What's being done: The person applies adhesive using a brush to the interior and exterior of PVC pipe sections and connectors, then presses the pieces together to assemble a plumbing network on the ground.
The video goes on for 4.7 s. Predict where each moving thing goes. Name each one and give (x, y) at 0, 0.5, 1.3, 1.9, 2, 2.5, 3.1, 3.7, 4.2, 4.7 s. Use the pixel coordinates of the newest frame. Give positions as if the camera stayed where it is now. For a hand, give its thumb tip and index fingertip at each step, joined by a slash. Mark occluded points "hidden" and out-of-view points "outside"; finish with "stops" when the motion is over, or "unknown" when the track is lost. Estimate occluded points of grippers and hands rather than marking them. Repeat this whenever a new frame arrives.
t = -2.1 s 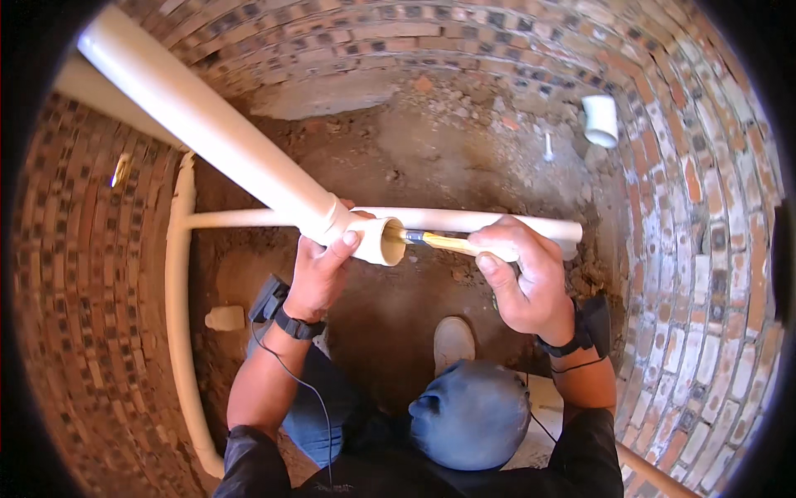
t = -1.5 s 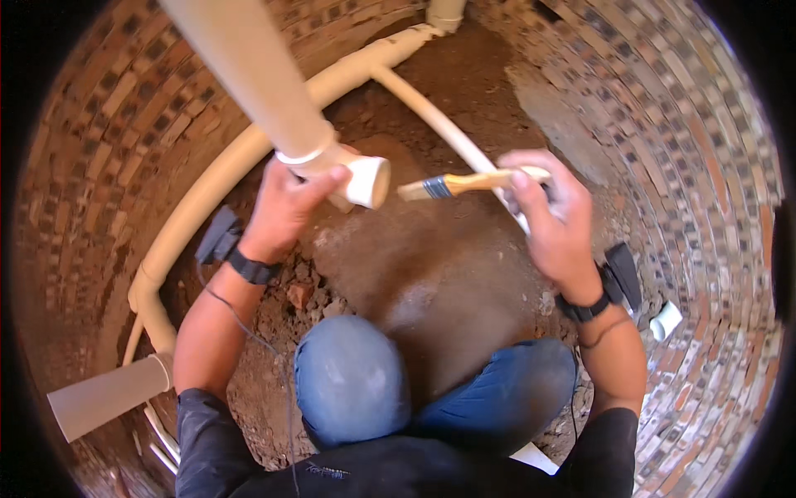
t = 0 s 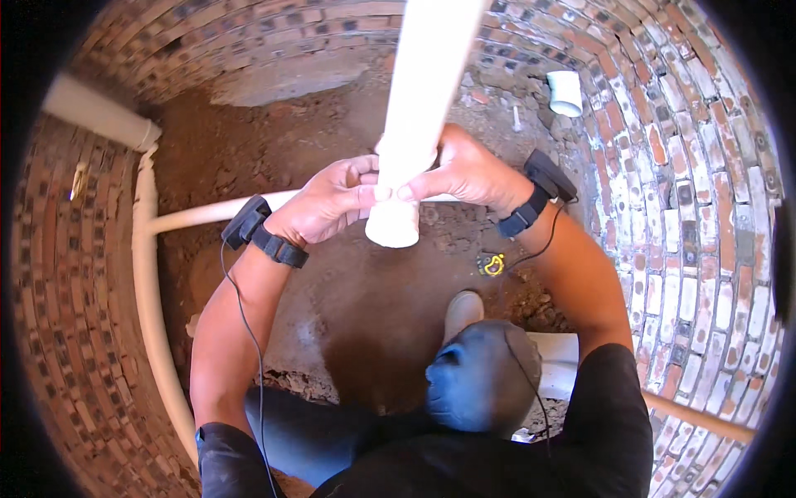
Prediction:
PVC pipe with elbow fitting: (420, 100) (572, 77) (633, 232) (631, 288) (631, 289) (629, 291) (613, 297) (567, 263) (568, 215) (576, 208)
long narrow PVC branch pipe: (284, 200) (284, 200) (453, 223) (444, 233) (445, 234) (450, 233) (453, 228) (450, 215) (446, 210) (454, 210)
left hand: (387, 189)/(401, 163) (532, 110)/(529, 128) (483, 220)/(483, 188) (468, 216)/(472, 200) (468, 216)/(472, 200) (469, 216)/(472, 201) (466, 216)/(474, 200) (462, 215)/(467, 195) (460, 215)/(458, 199) (463, 217)/(460, 200)
right hand: (405, 194)/(383, 147) (542, 111)/(534, 104) (568, 202)/(573, 203) (559, 198)/(561, 200) (558, 199)/(560, 200) (552, 202)/(556, 201) (546, 201)/(550, 200) (560, 209)/(556, 206) (617, 200)/(629, 177) (618, 190)/(624, 170)

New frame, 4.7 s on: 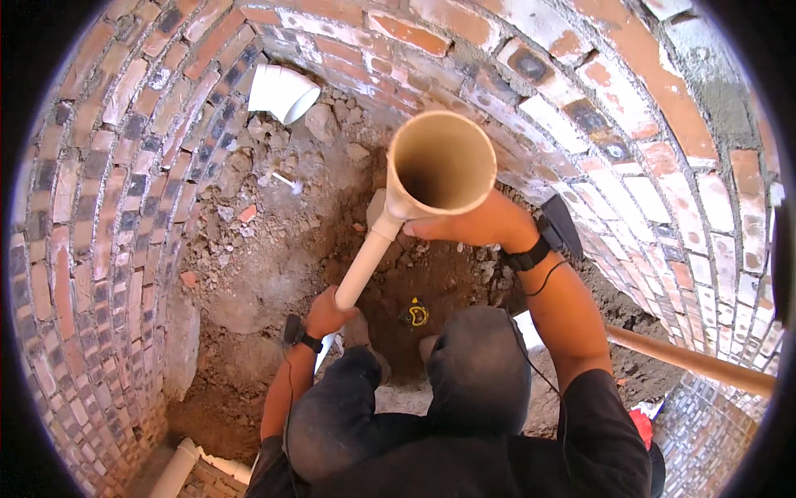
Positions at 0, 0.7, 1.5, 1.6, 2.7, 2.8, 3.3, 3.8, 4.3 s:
PVC pipe with elbow fitting: (423, 181) (455, 185) (435, 188) (432, 189) (440, 192) (440, 191) (448, 192) (414, 190) (414, 190)
long narrow PVC branch pipe: (348, 294) (352, 300) (343, 311) (341, 313) (355, 309) (357, 310) (361, 314) (321, 323) (321, 323)
left hand: (356, 309)/(341, 291) (357, 311)/(342, 292) (351, 318)/(334, 296) (350, 318)/(333, 296) (353, 317)/(333, 292) (353, 316)/(333, 292) (356, 320)/(339, 298) (325, 319)/(301, 294) (296, 371)/(287, 345)
right hand: (412, 232)/(399, 163) (459, 214)/(452, 189) (473, 245)/(468, 229) (470, 250)/(466, 231) (465, 247)/(454, 232) (465, 245)/(453, 230) (422, 227)/(417, 207) (438, 246)/(434, 222) (488, 268)/(489, 249)

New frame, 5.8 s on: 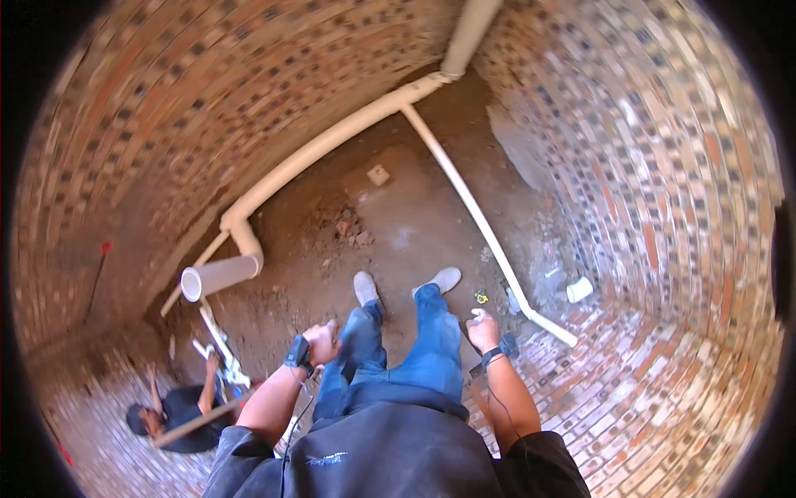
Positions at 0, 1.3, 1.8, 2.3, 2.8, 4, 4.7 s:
wooden-handled brush: hidden hidden hidden (253, 346) (195, 329) (196, 283) (254, 275)
plastic adhesive bottle: (378, 176) (385, 170) (333, 257) (226, 357) (173, 335) (184, 285) (247, 272)
left hand: (340, 338)/(335, 325) (423, 342)/(410, 339) (384, 353)/(374, 349) (339, 392)/(336, 380) (239, 386)/(240, 381) (151, 327)/(153, 325) (203, 247)/(205, 243)
right hand: (470, 317)/(474, 308) (389, 173)/(391, 161) (362, 258)/(353, 244) (257, 352)/(246, 337) (199, 336)/(192, 319) (194, 292)/(199, 277) (252, 279)/(256, 268)

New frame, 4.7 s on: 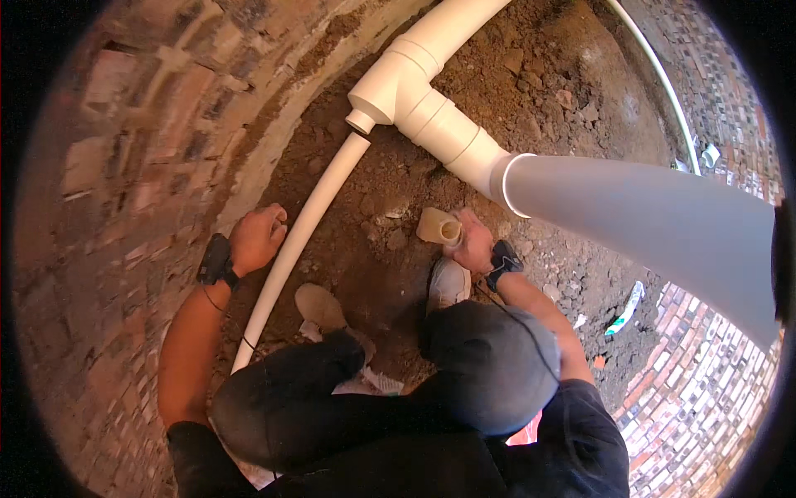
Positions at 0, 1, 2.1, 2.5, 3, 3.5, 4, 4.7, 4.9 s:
wooden-handled brush: (450, 230) (450, 232) (466, 229) (465, 231) (425, 189) (395, 166) (365, 145) (353, 139) (365, 148)
straight narrow PVC pipe: (292, 247) (297, 243) (286, 268) (276, 255) (280, 268) (277, 269) (279, 276) (287, 279) (288, 277)
left hand: (279, 226)/(278, 216) (307, 249)/(288, 228) (301, 271)/(286, 264) (289, 258)/(278, 262) (295, 269)/(287, 267) (289, 272)/(290, 271) (289, 280)/(281, 264) (297, 282)/(287, 269) (304, 283)/(287, 266)
right hand: (446, 242)/(451, 212) (451, 237)/(448, 218) (480, 229)/(478, 222) (479, 229)/(477, 221) (459, 185)/(452, 178) (432, 154)/(425, 148) (397, 116)/(392, 115) (377, 102)/(378, 107) (384, 109)/(385, 114)

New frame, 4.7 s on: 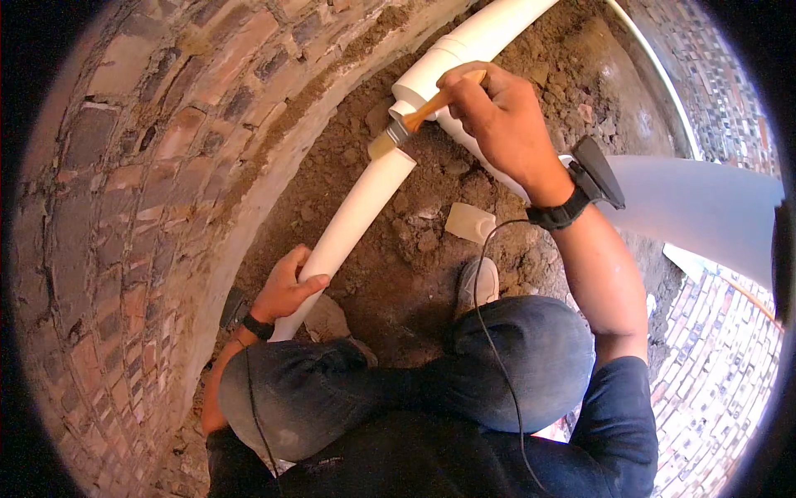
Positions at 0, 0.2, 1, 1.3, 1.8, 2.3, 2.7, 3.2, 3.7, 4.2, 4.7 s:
wooden-handled brush: (423, 115) (437, 123) (389, 98) (395, 93) (444, 133) (404, 149) (385, 143) (389, 147) (390, 148) (392, 148) (498, 228)
straight narrow PVC pipe: (317, 270) (319, 268) (314, 253) (313, 250) (305, 244) (302, 245) (294, 243) (291, 243) (294, 244) (294, 242) (307, 244)
left hand: (328, 274)/(315, 261) (336, 277)/(316, 258) (327, 257)/(306, 237) (328, 252)/(300, 236) (322, 244)/(295, 230) (318, 246)/(293, 234) (313, 246)/(285, 227) (310, 247)/(284, 228) (313, 247)/(285, 227) (312, 241)/(287, 231) (323, 245)/(304, 229)
right hand: (455, 78)/(449, 88) (465, 84)/(458, 93) (413, 50)/(422, 66) (434, 55)/(430, 73) (477, 149)/(469, 147) (404, 170)/(399, 165) (379, 155)/(368, 159) (374, 158)/(363, 160) (378, 160)/(366, 166) (383, 161)/(373, 168) (519, 232)/(530, 238)

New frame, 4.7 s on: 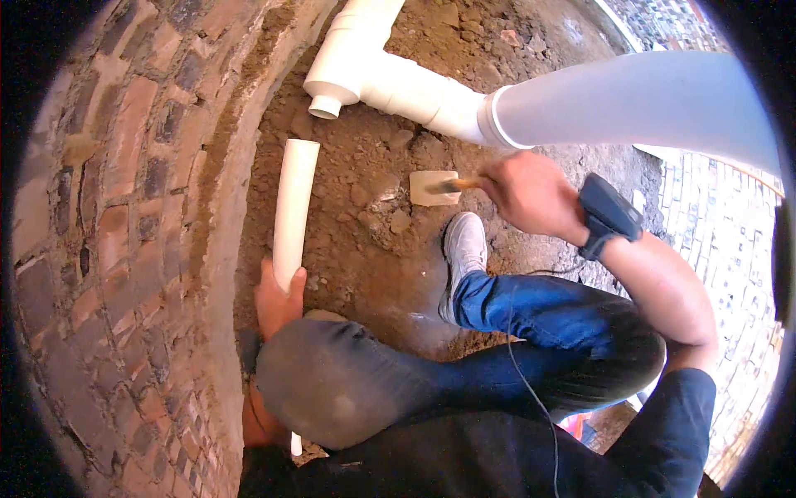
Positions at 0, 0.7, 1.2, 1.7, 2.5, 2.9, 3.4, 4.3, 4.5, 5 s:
straight narrow PVC pipe: (286, 271) (296, 260) (299, 231) (297, 226) (296, 215) (297, 214) (295, 222) (284, 216) stops
left hand: (301, 266)/(278, 258) (311, 251)/(293, 251) (314, 225)/(295, 226) (314, 223)/(295, 222) (310, 228)/(298, 220) (312, 227)/(300, 220) (313, 225)/(300, 221) (307, 380)/(274, 338) (310, 408)/(282, 374) outside
right hand: (489, 181)/(502, 183) (493, 192)/(496, 189) (419, 101)/(433, 98) (373, 55)/(410, 59) (355, 63)/(390, 69) (355, 63)/(389, 69) (371, 59)/(396, 43) (611, 300)/(610, 263) (620, 302)/(613, 265) (669, 385)/(657, 360)

